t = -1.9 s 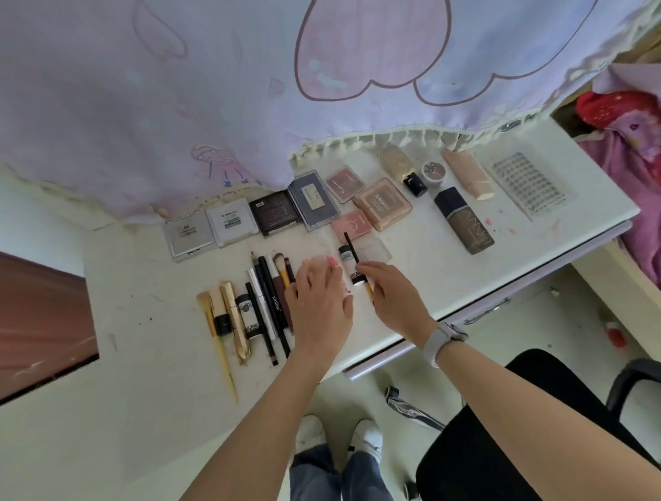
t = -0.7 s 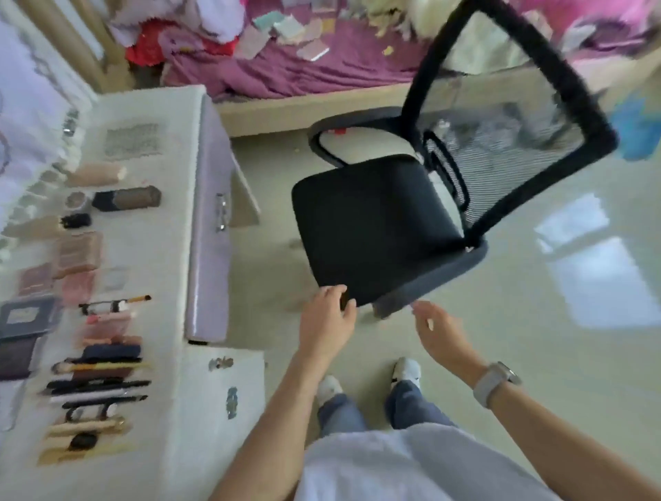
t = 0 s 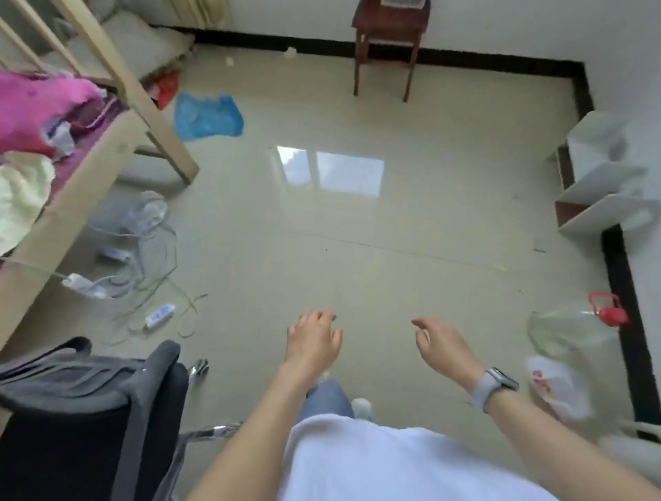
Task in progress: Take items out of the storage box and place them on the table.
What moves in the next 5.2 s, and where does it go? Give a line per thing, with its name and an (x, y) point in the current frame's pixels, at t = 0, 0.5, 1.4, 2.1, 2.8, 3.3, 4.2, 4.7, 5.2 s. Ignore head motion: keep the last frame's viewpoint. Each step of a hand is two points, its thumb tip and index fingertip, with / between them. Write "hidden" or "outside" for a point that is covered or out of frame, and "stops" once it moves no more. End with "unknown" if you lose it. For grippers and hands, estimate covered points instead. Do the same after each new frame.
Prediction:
left hand: (337, 323)/(332, 311) (363, 151)/(361, 149) outside outside outside outside outside outside outside
right hand: (419, 331)/(412, 321) (427, 163)/(422, 165) outside outside outside outside outside outside outside

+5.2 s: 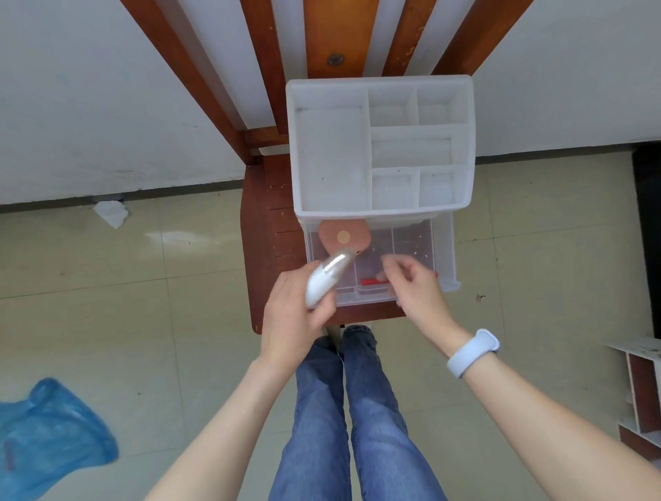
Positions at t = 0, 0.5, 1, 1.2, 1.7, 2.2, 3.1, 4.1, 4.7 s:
clear plastic drawer: (382, 256) (382, 256) (382, 256) (382, 256) (382, 256) (382, 256) (368, 227) hidden hidden
white bottle with silver cap: (327, 278) (272, 286) (282, 265) (267, 277) (289, 325) (299, 323) (274, 340) hidden hidden
rounded pink compact: (344, 237) (339, 238) (291, 289) (268, 295) (279, 302) (290, 303) (273, 319) hidden hidden
red makeup pencil: (380, 280) (380, 280) (380, 280) (380, 280) (360, 285) (384, 270) (413, 290) hidden hidden
left hand: (326, 291)/(323, 265) (272, 287)/(273, 279) (289, 274)/(294, 269) (275, 284)/(281, 270) (285, 293)/(301, 285) (297, 295)/(304, 283) (285, 301)/(272, 286) unknown
right hand: (385, 257)/(377, 261) (331, 239)/(362, 232) (305, 287)/(316, 279) (344, 276)/(333, 269) (370, 268)/(376, 273) (382, 270)/(386, 264) (394, 260)/(382, 239) outside unknown

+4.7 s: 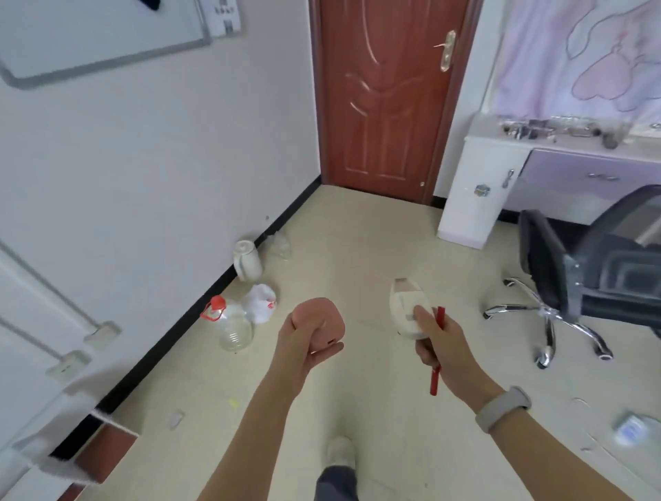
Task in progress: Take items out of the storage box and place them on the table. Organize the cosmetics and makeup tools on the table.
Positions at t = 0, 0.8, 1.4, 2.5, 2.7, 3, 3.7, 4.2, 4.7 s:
white bottle with silver cap: (410, 308) (518, 172) (531, 137) (592, 145) stops
rounded pink compact: (317, 323) (462, 167) (491, 131) (577, 141) stops
red makeup pencil: (438, 351) (528, 172) (540, 133) (604, 136) (604, 135) (603, 137) (528, 119) (500, 125) (498, 132)
left hand: (322, 321)/(321, 308) (467, 159)/(465, 165) (494, 126)/(492, 128) (580, 133)/(572, 138) (583, 131)/(572, 136) (579, 133)/(574, 133) (506, 119)/(503, 120) (494, 123)/(488, 128) (497, 128)/(493, 130)
right hand: (414, 309)/(417, 325) (521, 164)/(520, 172) (533, 129)/(532, 134) (599, 136)/(601, 139) (600, 136)/(606, 136) (601, 136)/(602, 138) (530, 115)/(531, 113) (503, 117)/(499, 118) (504, 123)/(497, 125)

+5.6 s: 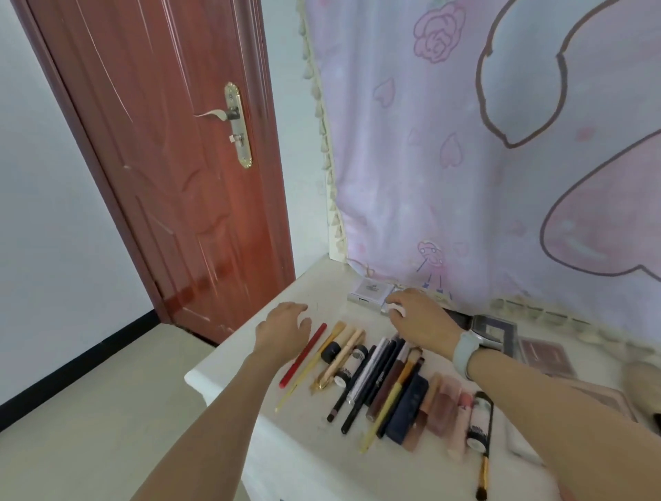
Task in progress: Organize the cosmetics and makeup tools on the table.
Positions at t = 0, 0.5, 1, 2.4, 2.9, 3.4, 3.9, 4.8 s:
square silver mirror compact: (371, 292) (364, 293) (377, 278) (411, 308) (412, 327) (404, 327) (365, 287) (341, 272)
left hand: (306, 313)/(304, 300) (309, 306)/(304, 288) (299, 309)/(296, 302) (411, 286)/(397, 289) (409, 304)/(421, 314) (385, 307)/(411, 309) (366, 274)/(371, 281) (340, 293)/(343, 276)
right hand: (390, 306)/(382, 296) (359, 297)/(364, 284) (361, 279)/(370, 252) (435, 323)/(422, 321) (438, 343)/(420, 330) (428, 324)/(423, 338) (375, 276)/(384, 293) (359, 254)/(343, 240)

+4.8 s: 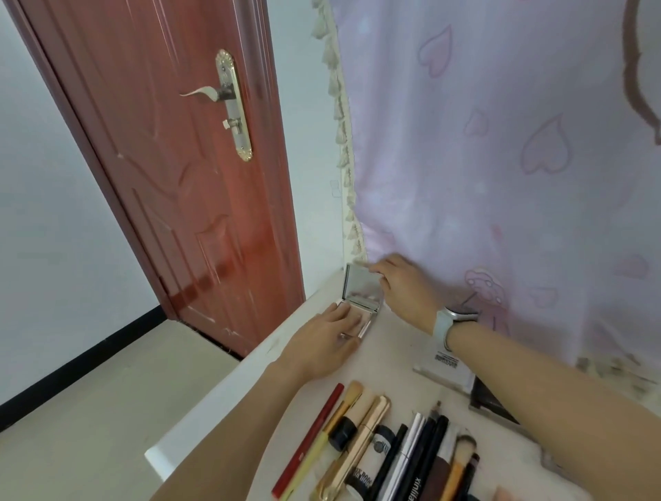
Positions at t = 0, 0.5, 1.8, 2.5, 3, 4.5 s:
white palette with clear lid: (446, 365) (442, 359) (463, 389) (458, 387) (409, 350) (426, 353)
dark brown eyeshadow palette: (496, 403) (496, 403) (496, 403) (496, 403) (496, 403) (489, 372)
left hand: (357, 331)/(360, 307) (358, 319)/(363, 296) (421, 347)/(466, 349) (437, 345)/(480, 373) (378, 333)/(396, 344) (424, 376)/(427, 355)
right hand: (382, 279)/(362, 259) (416, 377)/(414, 326) (486, 420)/(468, 385) (485, 375)/(460, 364) (470, 286)/(472, 308) (471, 394)/(469, 327)

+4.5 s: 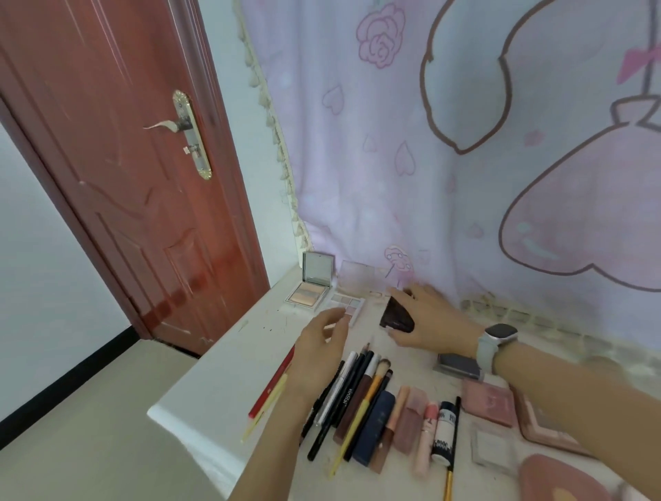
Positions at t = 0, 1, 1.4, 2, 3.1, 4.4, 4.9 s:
dark brown eyeshadow palette: (398, 315) (377, 382) (394, 391) (413, 396) (386, 313) (447, 340) (447, 340)
grey rectangular palette: (459, 365) (459, 365) (459, 365) (459, 365) (459, 365) (477, 310) (449, 320)
left hand: (345, 316)/(349, 304) (354, 320)/(372, 318) (374, 320)/(384, 315) (388, 323)/(405, 325) (383, 341)/(377, 324) (387, 326)/(396, 316) (425, 328)/(433, 312)
right hand: (385, 330)/(384, 287) (394, 355)/(377, 344) (404, 355)/(385, 344) (425, 316)/(414, 325) (423, 292)/(396, 272) (448, 288)/(444, 285) (485, 298)/(465, 305)

